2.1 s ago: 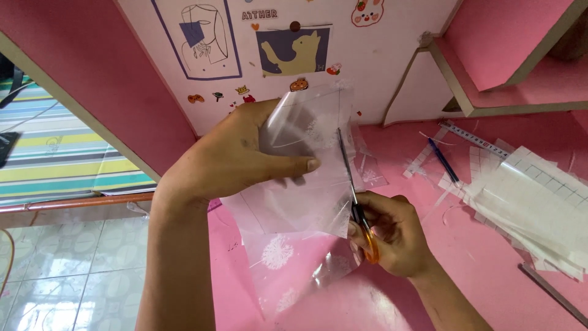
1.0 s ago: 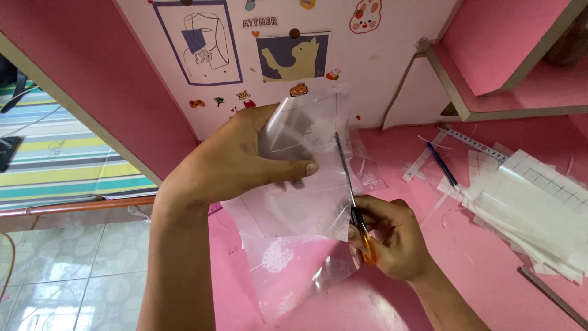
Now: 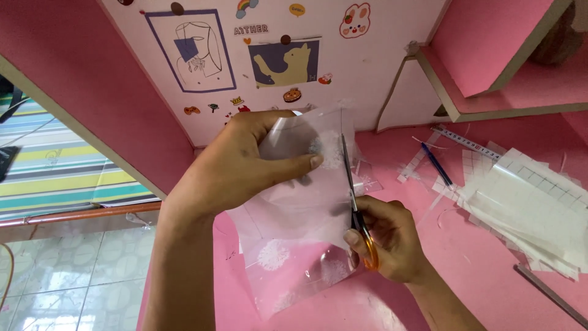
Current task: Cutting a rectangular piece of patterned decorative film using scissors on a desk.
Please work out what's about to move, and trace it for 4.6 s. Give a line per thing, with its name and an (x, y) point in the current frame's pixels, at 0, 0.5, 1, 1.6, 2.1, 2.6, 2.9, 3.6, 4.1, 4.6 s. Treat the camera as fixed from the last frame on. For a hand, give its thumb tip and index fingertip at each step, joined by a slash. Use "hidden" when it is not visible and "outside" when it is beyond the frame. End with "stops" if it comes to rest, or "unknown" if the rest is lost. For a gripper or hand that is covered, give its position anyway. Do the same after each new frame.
orange and black scissors: (356, 210) (355, 209) (357, 213) (354, 222) (358, 217) stops
dandelion-patterned film sheet: (299, 179) (301, 180) (301, 183) (293, 185) (296, 192) (308, 193) (311, 194) (309, 191) stops
translucent film piece: (296, 274) (297, 275) (297, 286) (292, 289) (292, 290) (303, 290) stops
left hand: (320, 159)/(310, 160) (321, 161)/(325, 128) (316, 164)/(312, 154) (305, 170)/(308, 158) (314, 167)/(321, 154) (319, 166)/(322, 162) (321, 170)/(321, 165) (327, 158)/(315, 167) stops
right hand: (342, 228)/(334, 216) (342, 228)/(337, 217) (346, 239)/(338, 227) (339, 257)/(330, 238) (336, 242)/(334, 213) (342, 233)/(337, 211) (343, 233)/(339, 213) (345, 231)/(339, 211) (342, 230)/(339, 212) (344, 230)/(339, 206)

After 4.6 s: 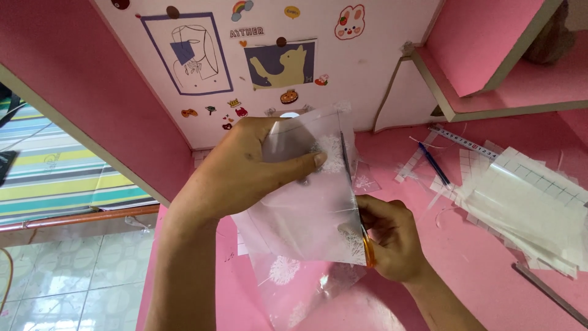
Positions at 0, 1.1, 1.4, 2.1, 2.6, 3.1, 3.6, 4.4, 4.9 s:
dandelion-patterned film sheet: (303, 190) (301, 190) (300, 190) (300, 189) (311, 197) stops
left hand: (321, 155)/(310, 168) (318, 155)/(309, 164) (319, 155)/(308, 166) (318, 154)/(310, 163) (330, 163)/(322, 178) stops

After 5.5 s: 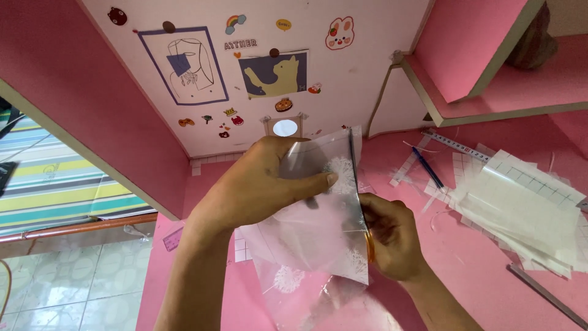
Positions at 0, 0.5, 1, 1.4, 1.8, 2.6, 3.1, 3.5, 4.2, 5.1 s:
orange and black scissors: (362, 209) (362, 208) (361, 208) (362, 209) (361, 204) (414, 148) (309, 127) (378, 49) (502, 149) outside
dandelion-patterned film sheet: (314, 205) (314, 205) (314, 206) (314, 207) (314, 204) (310, 224) (307, 194) (320, 163) (374, 266) outside
translucent film piece: (307, 298) (307, 297) (307, 298) (307, 298) (308, 297) (301, 323) (329, 330) (283, 311) outside outside
left hand: (331, 177)/(324, 186) (330, 176)/(323, 188) (333, 179)/(323, 189) (333, 178)/(323, 189) (332, 178)/(320, 189) (326, 211)/(333, 154) (285, 179)/(322, 166) (270, 221)/(292, 184) (240, 326)/(265, 292) outside
right hand: (342, 228)/(338, 205) (340, 227)/(340, 206) (343, 227)/(340, 206) (342, 229)/(339, 203) (342, 226)/(340, 204) (357, 191)/(376, 146) (303, 190)/(293, 151) (363, 106)/(362, 60) (457, 176)/(461, 153) outside

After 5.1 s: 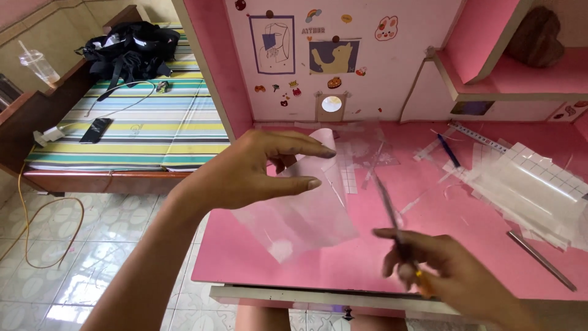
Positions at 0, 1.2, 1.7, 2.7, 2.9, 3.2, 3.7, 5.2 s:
orange and black scissors: (402, 246) (357, 253) (357, 242) (339, 211) (332, 203) (326, 200) (386, 192) (430, 151)
dandelion-patterned film sheet: (322, 147) (361, 159) (337, 164) (330, 162) (321, 154) (335, 160) (337, 160) (340, 134)
translucent film piece: (294, 216) (302, 244) (315, 252) (306, 225) (301, 221) (295, 217) stops
left hand: (313, 183)/(333, 156) (312, 207)/(341, 165) (321, 215)/(350, 170) (314, 190)/(336, 160) (308, 181)/(328, 154) (300, 175)/(319, 151) (309, 153)/(311, 148) (336, 161)/(318, 131)
right hand: (407, 272)/(375, 234) (353, 275)/(354, 272) (351, 261)/(347, 257) (333, 227)/(336, 228) (327, 217)/(325, 216) (323, 216)/(323, 211) (381, 205)/(369, 199) (400, 160)/(394, 149)

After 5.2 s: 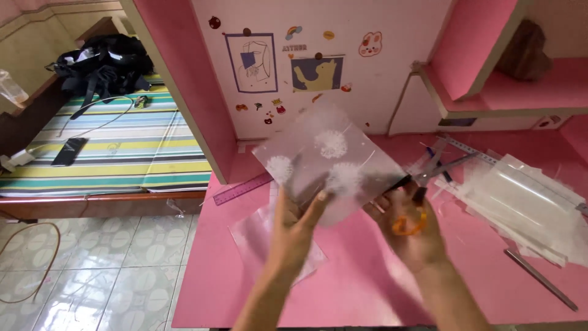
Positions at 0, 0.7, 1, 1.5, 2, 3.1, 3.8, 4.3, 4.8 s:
orange and black scissors: (422, 180) (399, 125) (397, 113) (414, 87) (358, 144) (342, 168) stops
dandelion-patterned film sheet: (326, 164) (322, 166) (321, 161) (324, 134) (285, 87) (291, 102) (297, 104) stops
left hand: (323, 195)/(302, 160) (301, 189)/(296, 148) (291, 178)/(300, 157) (323, 169)/(333, 185) (317, 124)/(320, 134) (330, 150)/(331, 149) (333, 149)/(330, 143) (334, 151)/(336, 147) (334, 150)/(338, 149)
right hand: (391, 190)/(384, 177) (358, 142)/(369, 137) (355, 131)/(371, 124) (369, 99)/(389, 100) (345, 156)/(345, 170) (339, 179)/(330, 180) stops

